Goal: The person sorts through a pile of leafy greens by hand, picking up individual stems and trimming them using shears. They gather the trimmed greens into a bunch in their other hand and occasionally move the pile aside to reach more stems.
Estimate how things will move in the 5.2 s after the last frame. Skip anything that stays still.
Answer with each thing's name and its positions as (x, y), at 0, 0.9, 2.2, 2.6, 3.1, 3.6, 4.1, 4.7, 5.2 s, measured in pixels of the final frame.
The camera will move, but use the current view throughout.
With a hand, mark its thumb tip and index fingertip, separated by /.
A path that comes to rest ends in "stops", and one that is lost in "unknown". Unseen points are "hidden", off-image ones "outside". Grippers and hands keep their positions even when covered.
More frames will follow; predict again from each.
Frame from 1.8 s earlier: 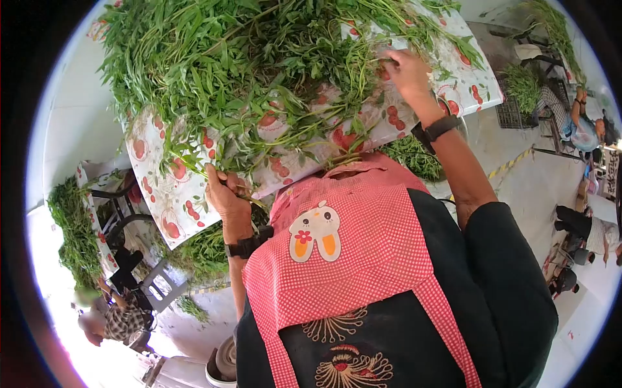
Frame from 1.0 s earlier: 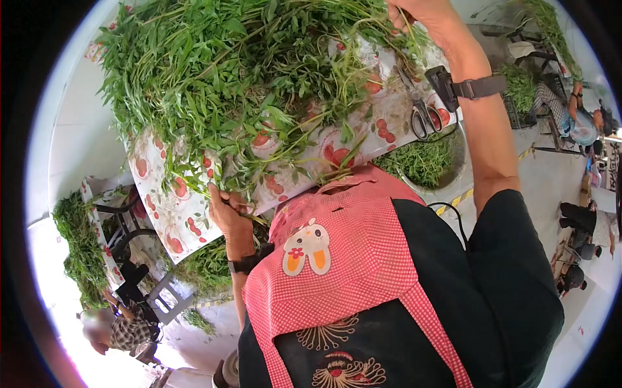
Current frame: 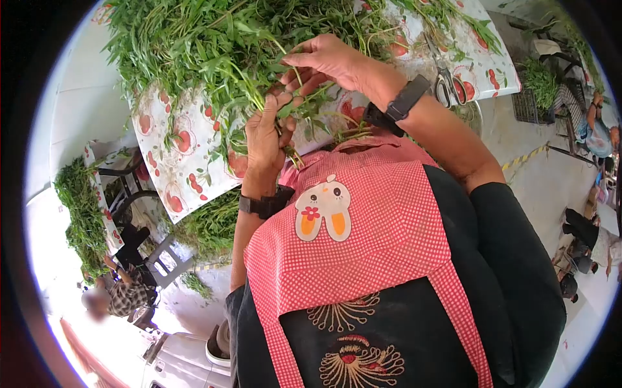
bunch of leafy green stems: (258, 101) (244, 114) (243, 122) (233, 128) (222, 118) (202, 123) (213, 122) (216, 125) (207, 135)
long leafy green stem: hidden (313, 89) (315, 92) (271, 61) (261, 113) hidden hidden hidden hidden
left hand: (267, 96)/(290, 99) (255, 114)/(267, 111) (254, 120)/(267, 119) (242, 126)/(254, 122) (231, 108)/(243, 108) (206, 121)/(222, 116) (229, 116)/(239, 112) (241, 114)/(250, 111) (214, 123)/(224, 130)
right hand: (286, 59)/(285, 65) (383, 23)/(377, 19) (356, 77)/(350, 65) (327, 71)/(330, 63) (307, 112)/(314, 102) (311, 96)/(306, 88) (291, 111)/(291, 111) (272, 122)/(269, 118) (307, 123)/(298, 95)

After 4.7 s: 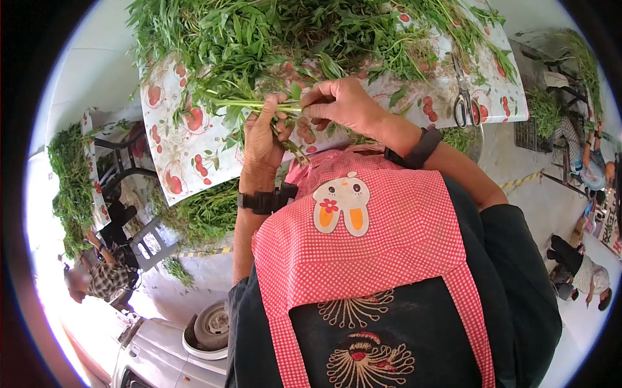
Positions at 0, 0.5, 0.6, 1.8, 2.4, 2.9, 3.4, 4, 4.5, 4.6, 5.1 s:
bunch of leafy green stems: (245, 105) (231, 114) (234, 111) (238, 117) (290, 95) (265, 99) (273, 95) (279, 99) (281, 97) (284, 98) (279, 92)
thin curved leafy stem: hidden hidden (302, 103) (342, 56) (319, 100) hidden hidden hidden hidden hidden hidden
left hand: (274, 98)/(283, 97) (241, 103)/(252, 111) (242, 103)/(254, 110) (245, 106)/(257, 118) (312, 98)/(321, 93) (279, 92)/(292, 94) (290, 86)/(304, 90) (305, 92)/(312, 88) (307, 94)/(317, 89) (313, 95)/(325, 88) (301, 82)/(311, 95)
right hand: (307, 112)/(303, 108) (333, 120)/(327, 90) (323, 120)/(318, 100) (373, 82)/(365, 90) (348, 118)/(347, 128) (388, 131)/(385, 129) (347, 115)/(341, 108) (333, 123)/(334, 127) (337, 114)/(342, 123) (336, 121)/(343, 130) (425, 82)/(422, 76)

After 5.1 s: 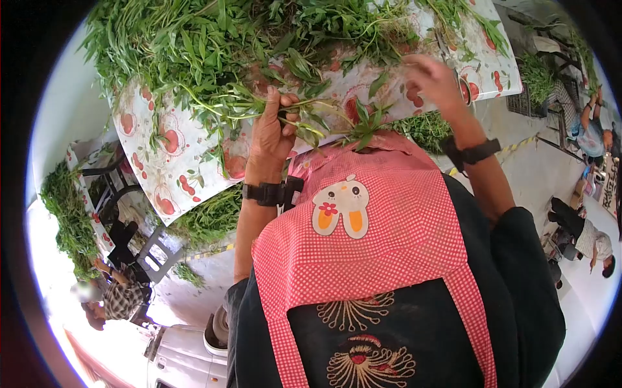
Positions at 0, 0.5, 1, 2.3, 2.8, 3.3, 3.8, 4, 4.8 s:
metal shears with black handles: (455, 74) (451, 70) (446, 78) (406, 120) (356, 130) (348, 122) (365, 116) (409, 95) (431, 78)
bunch of leafy green stems: (248, 106) (256, 101) (246, 102) (241, 111) (255, 110) (253, 106) (241, 109) (239, 112) (237, 113)
left hand: (270, 90)/(283, 103) (296, 95)/(301, 89) (280, 88)/(285, 84) (266, 94)/(281, 91) (296, 99)/(292, 101) (296, 95)/(296, 100) (269, 93)/(269, 95) (265, 96)/(265, 97) (267, 100)/(267, 102)
right hand: (407, 70)/(403, 62) (448, 88)/(462, 68) (458, 95)/(462, 74) (400, 136)/(394, 113) (352, 147)/(344, 122) (348, 130)/(343, 138) (371, 128)/(366, 135) (403, 107)/(407, 88) (361, 101)/(359, 91)

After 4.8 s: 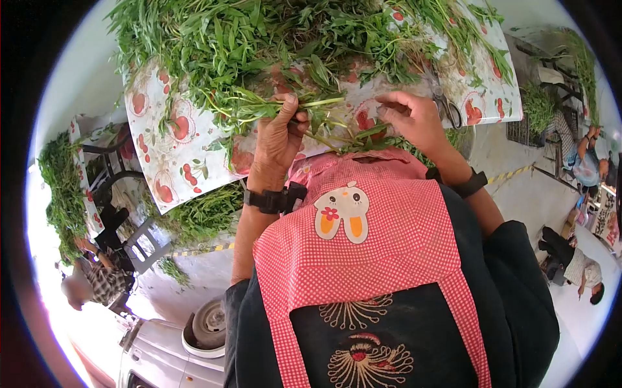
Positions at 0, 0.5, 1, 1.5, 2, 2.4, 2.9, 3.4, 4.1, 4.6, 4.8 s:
bunch of leafy green stems: (260, 105) (270, 104) (268, 110) (270, 107) (268, 86) (259, 116) (259, 114) (203, 144) (207, 136) stops
left hand: (291, 97)/(290, 99) (315, 106)/(314, 105) (304, 109)/(303, 107) (293, 110)/(294, 111) (257, 108)/(286, 102) (252, 101)/(286, 96) (265, 100)/(282, 107) (218, 131)/(230, 144) (225, 126)/(235, 139) stops
right hand: (378, 111)/(376, 102) (321, 115)/(322, 102) (347, 121)/(348, 122) (345, 128)/(348, 134) (339, 109)/(336, 115) (311, 131)/(313, 133) (307, 149)/(311, 142) (364, 161)/(359, 152) (409, 40)/(403, 23) (387, 109)/(379, 97) (396, 122)/(379, 115)

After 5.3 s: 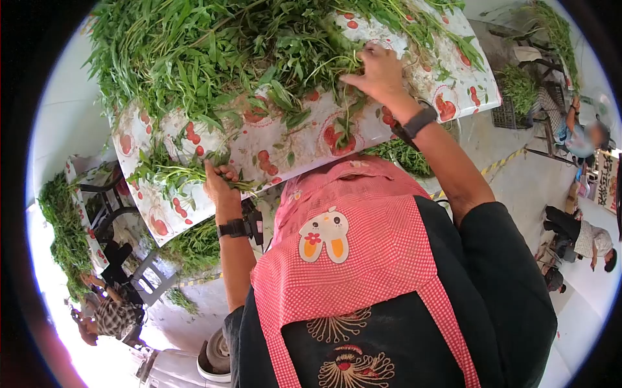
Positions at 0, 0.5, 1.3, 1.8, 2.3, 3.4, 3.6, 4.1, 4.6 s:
bunch of leafy green stems: (187, 173) (189, 174) (185, 175) (187, 171) (195, 164) (247, 120) (253, 113) (247, 116) (169, 156)
long pale leafy stem: (345, 64) (347, 23) outside (376, 43) stops
leafy green stem: hidden hidden (329, 61) (329, 61) (336, 61) (305, 119) (303, 125) hidden hidden
left hand: (205, 161)/(216, 172) (205, 161)/(216, 172) (206, 160)/(217, 172) (209, 159)/(219, 171) (212, 152)/(224, 163) (274, 105)/(289, 110) (282, 104)/(297, 113) (286, 121)/(297, 125) (166, 173)/(187, 176)
right hand: (354, 64)/(365, 44) (373, 39)/(378, 40) outside (442, 66)/(443, 70) (347, 78)/(352, 74) (317, 155)/(323, 159) (311, 160)/(319, 162) (309, 116)/(305, 110) (346, 76)/(339, 68)

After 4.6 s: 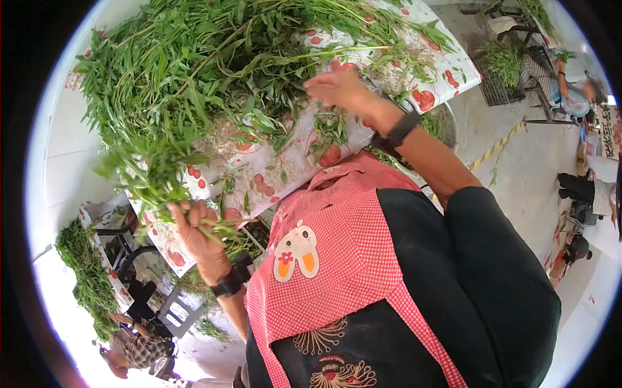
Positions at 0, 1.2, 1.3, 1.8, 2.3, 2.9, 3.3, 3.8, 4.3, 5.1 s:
metal shears with black handles: (383, 100) (383, 100) (383, 100) (383, 100) (380, 102) (376, 103) (371, 116) (363, 133) (336, 143) (366, 121)
bunch of leafy green stems: (170, 192) (207, 187) (207, 187) (259, 142) (220, 165) (228, 169) (235, 158) (238, 153) (252, 149) (227, 159)
left hand: (169, 207)/(188, 207) (223, 177)/(237, 183) (222, 177)/(237, 184) (290, 139)/(303, 144) (234, 152)/(250, 145) (245, 152)/(248, 145) (253, 139)/(255, 134) (253, 134)/(256, 127) (275, 135)/(277, 128) (236, 146)/(249, 141)
right hand: (313, 93)/(307, 87) (396, 70)/(391, 69) (404, 68)/(397, 66) (339, 155)/(332, 168) (384, 115)/(385, 96) (389, 120)/(383, 99) (373, 134)/(367, 122) (369, 143)/(358, 138) (340, 145)/(339, 159) (373, 119)/(366, 134)

